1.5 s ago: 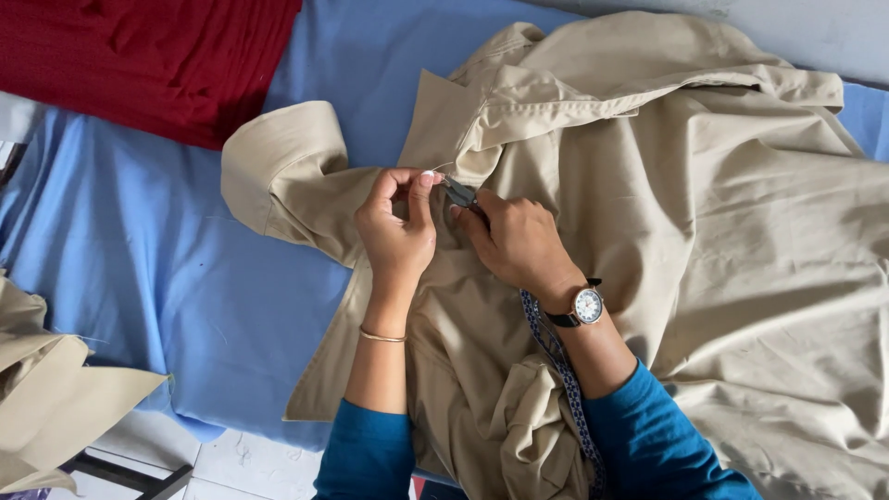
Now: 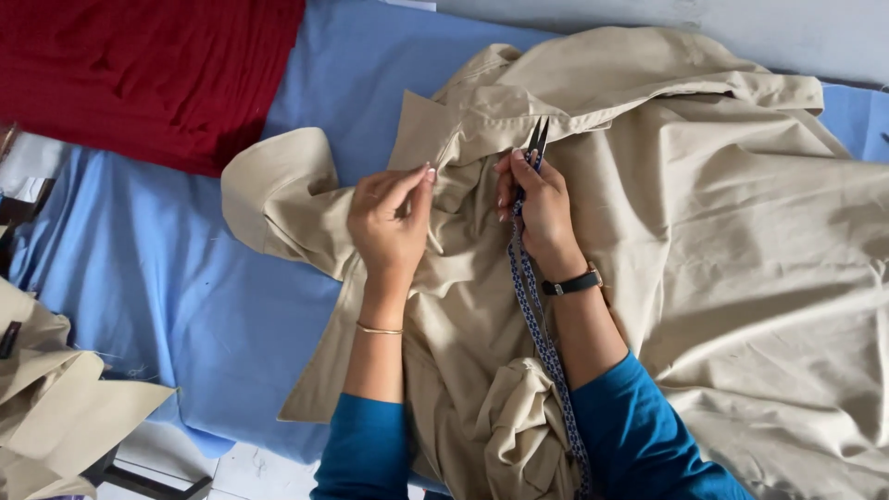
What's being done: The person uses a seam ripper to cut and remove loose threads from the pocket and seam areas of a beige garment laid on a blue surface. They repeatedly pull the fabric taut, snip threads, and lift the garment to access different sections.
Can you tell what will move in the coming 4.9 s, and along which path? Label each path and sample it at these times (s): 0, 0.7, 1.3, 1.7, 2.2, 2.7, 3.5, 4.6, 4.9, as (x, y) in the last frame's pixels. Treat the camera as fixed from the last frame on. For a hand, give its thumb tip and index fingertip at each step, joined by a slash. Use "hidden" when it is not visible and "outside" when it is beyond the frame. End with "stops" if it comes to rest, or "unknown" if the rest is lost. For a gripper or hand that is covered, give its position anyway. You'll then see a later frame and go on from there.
thread snips with blue patterned lanyard: (535, 150) (495, 208) (530, 180) (467, 266) (503, 158) (489, 151) (464, 174) (525, 134) (526, 132)
left hand: (432, 179)/(427, 167) (433, 207)/(418, 163) (422, 170)/(423, 167) (455, 177)/(437, 147) (460, 179)/(438, 150) (439, 154)/(436, 154) (439, 147)/(431, 154) (149, 231)/(75, 211) (300, 267)/(246, 245)
right hand: (517, 152)/(498, 170) (473, 220)/(466, 198) (494, 204)/(496, 194) (411, 319)/(403, 281) (493, 166)/(471, 183) (479, 154)/(482, 174) (457, 187)/(473, 190) (510, 135)/(518, 168) (512, 132)/(514, 163)

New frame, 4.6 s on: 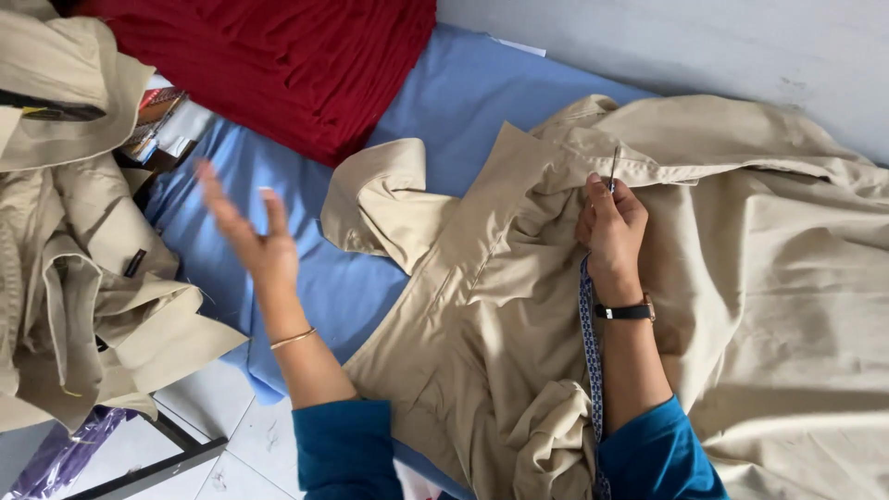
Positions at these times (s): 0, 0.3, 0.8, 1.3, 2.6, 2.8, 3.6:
beige collared shirt: (674, 308) (674, 311) (676, 315) (677, 313) (709, 315) (708, 313) (775, 349)
thread snips with blue patterned lanyard: (613, 178) (613, 176) (616, 173) (618, 174) (591, 197) (624, 187) (670, 201)
left hand: (275, 197)/(230, 168) (380, 255)/(341, 226) (307, 265)/(305, 262) (234, 329)/(226, 329) (504, 187)/(499, 166) (495, 184)/(490, 162) (444, 175)/(447, 168)
right hand: (597, 176)/(599, 207) (599, 174)/(595, 202) (599, 173)/(597, 201) (602, 170)/(599, 202) (552, 196)/(561, 199) (601, 183)/(589, 199) (643, 189)/(659, 180)

